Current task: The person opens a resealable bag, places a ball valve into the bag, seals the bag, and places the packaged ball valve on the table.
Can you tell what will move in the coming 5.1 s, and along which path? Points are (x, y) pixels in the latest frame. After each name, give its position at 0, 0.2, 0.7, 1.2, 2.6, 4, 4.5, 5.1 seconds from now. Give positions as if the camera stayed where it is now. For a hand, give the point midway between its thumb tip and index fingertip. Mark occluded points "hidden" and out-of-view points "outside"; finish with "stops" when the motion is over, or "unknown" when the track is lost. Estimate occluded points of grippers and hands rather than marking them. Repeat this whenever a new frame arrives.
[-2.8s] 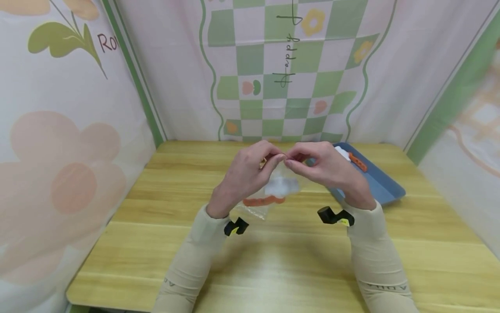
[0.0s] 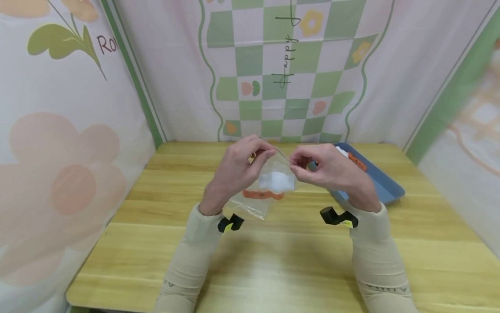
clear resealable bag containing a ball valve: (270, 179) (270, 178) (268, 177) (264, 174) (264, 169) (240, 168) (209, 180) (184, 190)
left hand: (284, 154) (282, 152) (279, 149) (273, 147) (265, 142) (227, 155) (194, 167) (177, 173)
right hand: (302, 170) (303, 170) (305, 171) (305, 173) (312, 167) (270, 154) (233, 164) (213, 173)

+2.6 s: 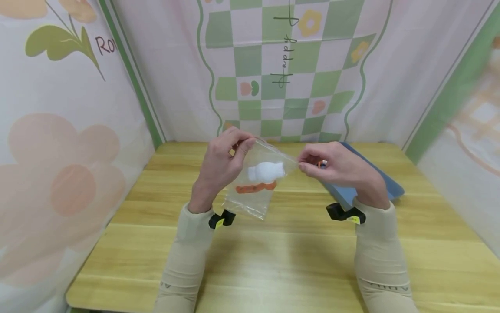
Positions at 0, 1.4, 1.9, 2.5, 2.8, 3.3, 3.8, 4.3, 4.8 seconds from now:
clear resealable bag containing a ball valve: (262, 171) (237, 172) (207, 183) (183, 192) stops
left hand: (264, 143) (226, 156) (193, 167) (176, 174) (179, 175) (181, 178) (179, 168) (204, 161) (238, 166)
right hand: (311, 167) (269, 155) (232, 164) (212, 173) (212, 177) (215, 182) (224, 175) (236, 171) (257, 162)

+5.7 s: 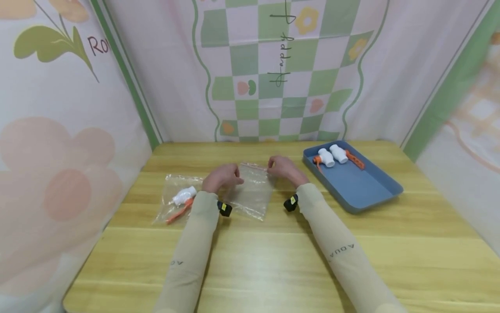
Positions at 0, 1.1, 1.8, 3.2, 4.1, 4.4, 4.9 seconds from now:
empty clear resealable bag: (252, 190) (254, 187) (254, 184) (265, 176) (278, 172) (277, 165) (274, 158)
left hand: (251, 180) (250, 183) (251, 177) (267, 161) (261, 160) (255, 151) (268, 148)
right hand: (279, 170) (280, 173) (281, 172) (287, 154) (306, 154) (306, 153) (300, 147)

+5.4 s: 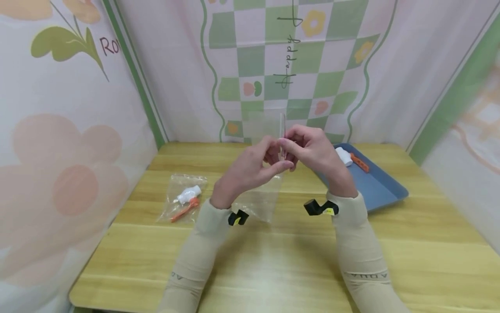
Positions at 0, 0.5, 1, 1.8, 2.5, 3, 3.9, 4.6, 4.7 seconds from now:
empty clear resealable bag: (268, 137) (276, 141) (278, 157) (279, 153) (278, 161) (280, 162) (283, 165) (281, 158) (281, 158)
left hand: (297, 160) (298, 163) (297, 168) (289, 161) (292, 167) (291, 166) (290, 166) (287, 163) (286, 163)
right hand: (291, 146) (294, 153) (295, 158) (295, 153) (295, 162) (297, 160) stops

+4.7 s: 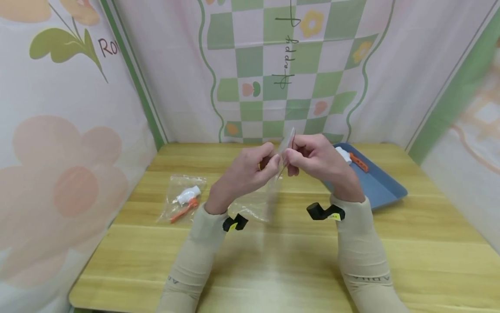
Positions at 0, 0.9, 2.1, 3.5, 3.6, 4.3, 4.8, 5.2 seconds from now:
empty clear resealable bag: (280, 159) (274, 162) (268, 164) (278, 147) stops
left hand: (284, 163) (271, 157) (259, 155) (277, 166) (281, 167) (289, 152) (289, 151) (284, 145)
right hand: (297, 158) (302, 156) (301, 151) (306, 135) (306, 135) (303, 138) (298, 141) (298, 140)

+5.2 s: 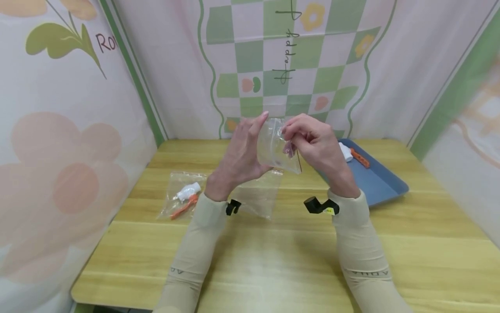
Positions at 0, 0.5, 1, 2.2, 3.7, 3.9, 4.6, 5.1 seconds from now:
right hand: (299, 136) (303, 133) (322, 121) (337, 144) (337, 168) (339, 165) (344, 155) (340, 151)

